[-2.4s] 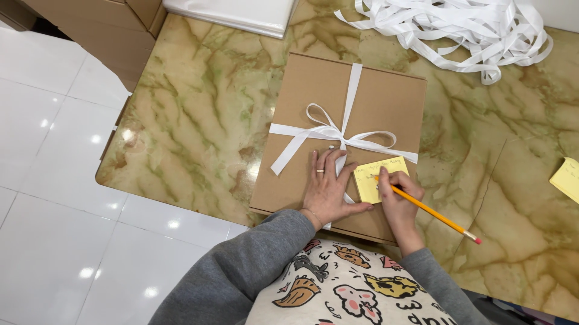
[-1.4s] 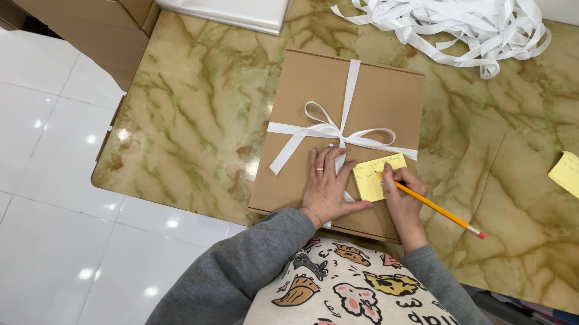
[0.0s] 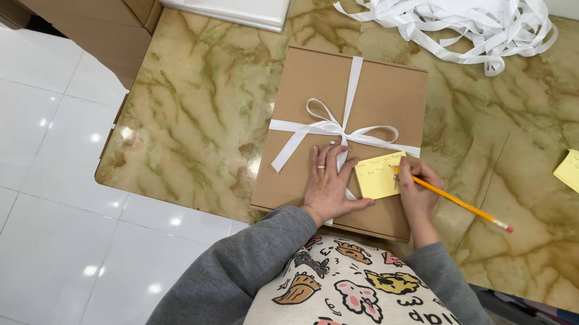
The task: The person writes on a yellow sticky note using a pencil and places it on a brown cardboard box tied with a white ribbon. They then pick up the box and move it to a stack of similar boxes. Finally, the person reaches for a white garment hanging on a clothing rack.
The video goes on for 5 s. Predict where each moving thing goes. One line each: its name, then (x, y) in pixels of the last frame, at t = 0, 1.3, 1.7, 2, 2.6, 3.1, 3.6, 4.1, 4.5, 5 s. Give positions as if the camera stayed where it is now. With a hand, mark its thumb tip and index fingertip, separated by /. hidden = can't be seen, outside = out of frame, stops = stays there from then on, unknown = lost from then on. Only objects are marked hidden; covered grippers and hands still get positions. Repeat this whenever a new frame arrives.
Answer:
yellow pencil: (451, 199) (447, 198) (448, 198) (447, 200) (450, 203) (449, 201) (497, 223) (449, 172) stops
right hand: (405, 159)/(410, 183) (402, 161)/(407, 184) (406, 161)/(411, 185) (408, 163)/(412, 187) (413, 165)/(417, 187) (403, 161)/(408, 184) (465, 176)/(457, 190) (438, 185)/(445, 200) (416, 188)/(419, 177) (386, 179)/(387, 179)

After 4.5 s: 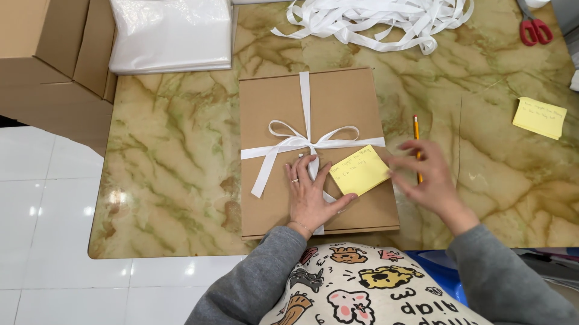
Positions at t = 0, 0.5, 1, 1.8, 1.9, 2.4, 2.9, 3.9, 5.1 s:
yellow sticky note with writing: (360, 172) (356, 169) (362, 160) (479, 158) (492, 158) (512, 160) (518, 154) (519, 127) (355, 196)
yellow sticky note pad: (360, 172) (360, 172) (362, 174) (472, 177) (488, 178) (514, 185) (511, 186) (473, 158) (473, 158)
left hand: (354, 197)/(330, 164) (357, 202)/(329, 162) (355, 178)/(335, 173) (466, 170)/(452, 171) (484, 170)/(470, 172) (507, 178)/(492, 180) (499, 180)/(485, 182) (522, 112)/(493, 124) (334, 181)/(332, 173)
right hand: (389, 173)/(388, 162) (360, 172)/(360, 172) (371, 159)/(372, 158) (494, 148)/(499, 146) (506, 149)/(511, 147) (536, 153)/(536, 154) (543, 145)/(546, 150) (549, 129)/(557, 126) (366, 180)/(365, 175)

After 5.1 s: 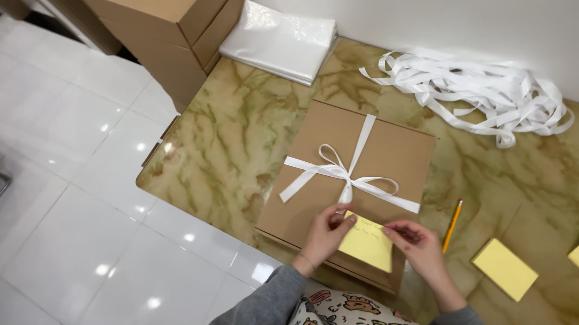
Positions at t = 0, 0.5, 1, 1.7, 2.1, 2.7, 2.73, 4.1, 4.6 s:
yellow sticky note with writing: (367, 242) (374, 216) (370, 202) (359, 198) (359, 199) (361, 200) (362, 200) (362, 203) (360, 199)
left hand: (355, 219)/(356, 210) (324, 194)/(327, 196) (337, 192)/(338, 189) (345, 193)/(342, 192) (340, 192)/(343, 185) (372, 189)/(374, 184) (373, 189)/(375, 184) (379, 188)/(373, 186) (377, 183)/(376, 179)
right hand: (385, 233)/(385, 228) (396, 212)/(397, 210) (388, 198)/(388, 194) (379, 195)/(378, 191) (375, 197)/(380, 190) (386, 200)/(390, 197) (386, 200)/(390, 197) (380, 197)/(403, 190) (388, 202)/(399, 191)

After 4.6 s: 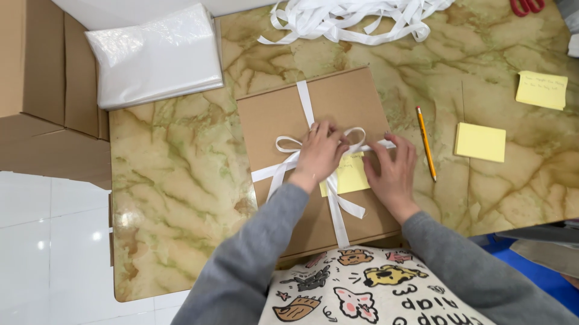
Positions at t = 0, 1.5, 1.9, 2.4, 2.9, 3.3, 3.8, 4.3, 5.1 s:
yellow sticky note with writing: (345, 175) (345, 175) (345, 175) (345, 175) (351, 173) (363, 201) (332, 248) (330, 243) (329, 231)
brown cardboard box with white ribbon: (323, 161) (323, 161) (323, 161) (323, 161) (331, 164) (339, 192) (304, 242) (301, 235) (305, 232)
left hand: (347, 148)/(343, 143) (318, 176)/(318, 161) (318, 177)/(317, 161) (272, 201)/(255, 194) (287, 217)/(268, 208) (317, 281)/(288, 257) outside outside (217, 259)/(230, 250)
right hand: (367, 157)/(371, 144) (340, 183)/(340, 171) (346, 178)/(353, 159) (423, 167)/(436, 155) (406, 167)/(402, 165) (414, 188)/(417, 180) (381, 218)/(377, 204) (378, 215)/(376, 201) (386, 213)/(379, 197)

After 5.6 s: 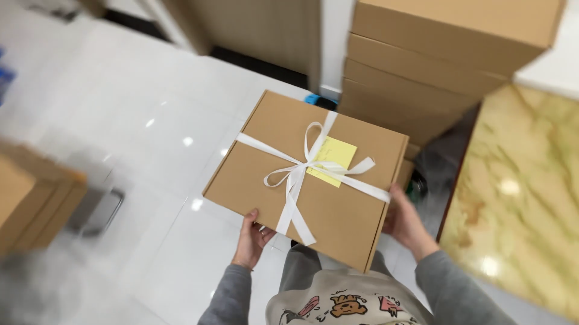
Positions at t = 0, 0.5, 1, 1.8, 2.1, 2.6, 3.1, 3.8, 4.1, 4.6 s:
yellow sticky note with writing: (331, 162) (198, 229) (192, 209) (199, 211) (193, 210) (193, 210) (193, 210) (193, 210) (193, 210) hidden
brown cardboard box with white ribbon: (308, 174) (175, 248) (173, 222) stops
left hand: (256, 212)/(263, 206) (169, 294)/(177, 292) (180, 275)/(183, 273) (179, 263)/(183, 263) (153, 269)/(166, 270) (95, 291)/(103, 274) (167, 259)/(173, 241) (297, 229)/(298, 211) (330, 187)/(332, 174) (361, 113)/(360, 105)
right hand: (394, 185)/(377, 193) (219, 252)/(227, 247) (219, 218)/(227, 214) (232, 215)/(247, 220) (231, 223)/(249, 218) (174, 270)/(176, 264) (270, 279)/(269, 269) (514, 310)/(504, 299) (544, 265)/(536, 255) (547, 165)/(539, 160)

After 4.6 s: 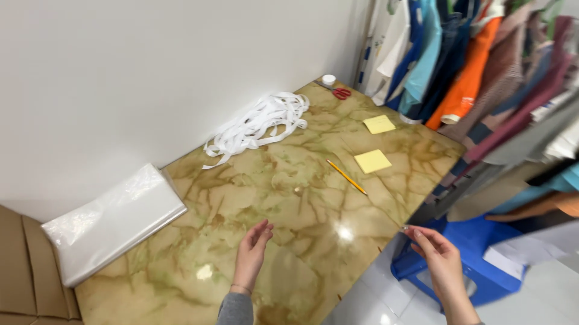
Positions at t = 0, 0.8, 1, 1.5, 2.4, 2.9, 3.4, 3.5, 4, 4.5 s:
white garment on green hanger: (534, 248) (534, 248) (534, 248) (534, 248) (534, 248) (534, 248) (534, 248) (534, 248) outside outside
left hand: (268, 231)/(267, 222) (200, 262)/(195, 256) (200, 261)/(195, 254) (232, 233)/(230, 227) (425, 211)/(424, 206) outside outside outside outside outside
right hand: (417, 232)/(411, 229) (324, 163)/(320, 164) (317, 164)/(312, 164) (357, 168)/(352, 168) outside outside outside outside outside outside

